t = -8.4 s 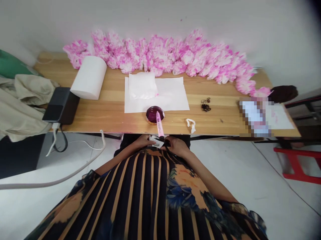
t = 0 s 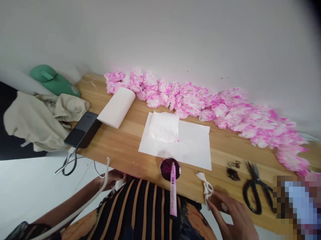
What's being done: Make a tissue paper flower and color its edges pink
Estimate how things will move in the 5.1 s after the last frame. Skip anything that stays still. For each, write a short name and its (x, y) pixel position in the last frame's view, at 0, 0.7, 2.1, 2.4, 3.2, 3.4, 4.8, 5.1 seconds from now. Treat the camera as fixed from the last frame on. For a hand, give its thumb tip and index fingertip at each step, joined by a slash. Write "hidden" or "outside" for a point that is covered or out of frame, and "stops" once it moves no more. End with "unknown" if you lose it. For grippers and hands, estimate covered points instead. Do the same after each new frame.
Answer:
white tissue with trimmed edge: hidden (134, 169) (190, 132) (183, 133) (187, 126) (188, 127) (187, 128) (186, 131)
thin white tissue strip: (206, 186) (212, 188) (217, 193) stops
right hand: (210, 202)/(214, 194) (218, 195)/(215, 188) (194, 127)/(192, 130) (190, 128)/(189, 129) (193, 128)/(191, 125) (191, 129)/(187, 124) (196, 127)/(193, 129) (200, 126)/(200, 137)

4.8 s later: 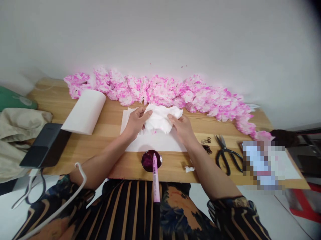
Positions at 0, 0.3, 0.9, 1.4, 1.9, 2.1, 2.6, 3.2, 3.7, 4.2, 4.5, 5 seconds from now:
white tissue with trimmed edge: (161, 118) (161, 121) (162, 116) (154, 112) (158, 115) (157, 117) (159, 118) (157, 113) (157, 114) (162, 122) (180, 109) (196, 102)
flat stack of white tissues: (146, 131) (146, 131) (146, 131) (146, 131) (146, 131) (146, 131) (146, 131) (146, 131) (146, 131) (146, 131) (146, 131) (135, 119)
left hand: (154, 111)/(148, 115) (153, 110)/(146, 117) (158, 116)/(154, 113) (148, 107)/(147, 108) (149, 109)/(149, 110) (150, 110)/(149, 111) (154, 111)/(151, 113) (148, 106)/(149, 108) (148, 106)/(147, 109) (155, 112)/(149, 115) (150, 106)/(147, 108) (154, 129)/(158, 129)
right hand: (168, 115)/(167, 118) (171, 113)/(174, 124) (179, 108)/(172, 114) (164, 119)/(165, 120) (164, 119)/(163, 120) (164, 124)/(162, 121) (165, 120)/(164, 117) (168, 116)/(166, 118) (167, 117)/(169, 125) (172, 113)/(177, 122) (197, 103)/(193, 113) (188, 108)/(185, 114)

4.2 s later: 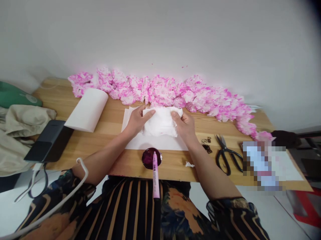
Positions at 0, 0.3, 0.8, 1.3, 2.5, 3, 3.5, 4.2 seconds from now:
white tissue with trimmed edge: (162, 121) (181, 108) (196, 102) (169, 116) (160, 110) (163, 108) (166, 109) (163, 107)
large white paper sheet: (155, 139) (155, 139) (156, 134) (134, 132) (123, 129) stops
flat stack of white tissues: (147, 127) (147, 127) (136, 117) (113, 116) (116, 117) stops
left hand: (155, 110)/(150, 114) (151, 105)/(148, 107) (155, 128)/(158, 128) (140, 120)/(140, 117) unknown
right hand: (172, 111)/(177, 121) (196, 102)/(193, 112) (188, 108)/(185, 113) (178, 102)/(169, 106) (171, 109)/(172, 117) (176, 105)/(178, 115) (179, 107)/(181, 102) (176, 113)/(174, 104)

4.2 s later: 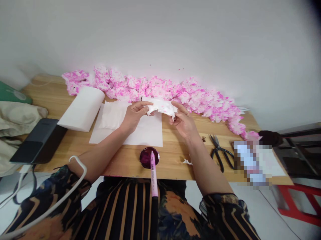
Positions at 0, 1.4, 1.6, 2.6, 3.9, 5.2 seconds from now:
white tissue with trimmed edge: (160, 107) (159, 107) (167, 109) (159, 118) (163, 117) (160, 117)
left hand: (152, 107)/(152, 105) (153, 108)/(153, 99) (150, 106)/(143, 89) (154, 108)/(152, 111) (161, 117)/(156, 124) (162, 119)/(159, 122)
right hand: (173, 113)/(171, 104) (165, 115)/(164, 108) (177, 108)/(179, 104) (167, 113)/(167, 111) (177, 114)/(164, 110) (164, 118)/(162, 122)

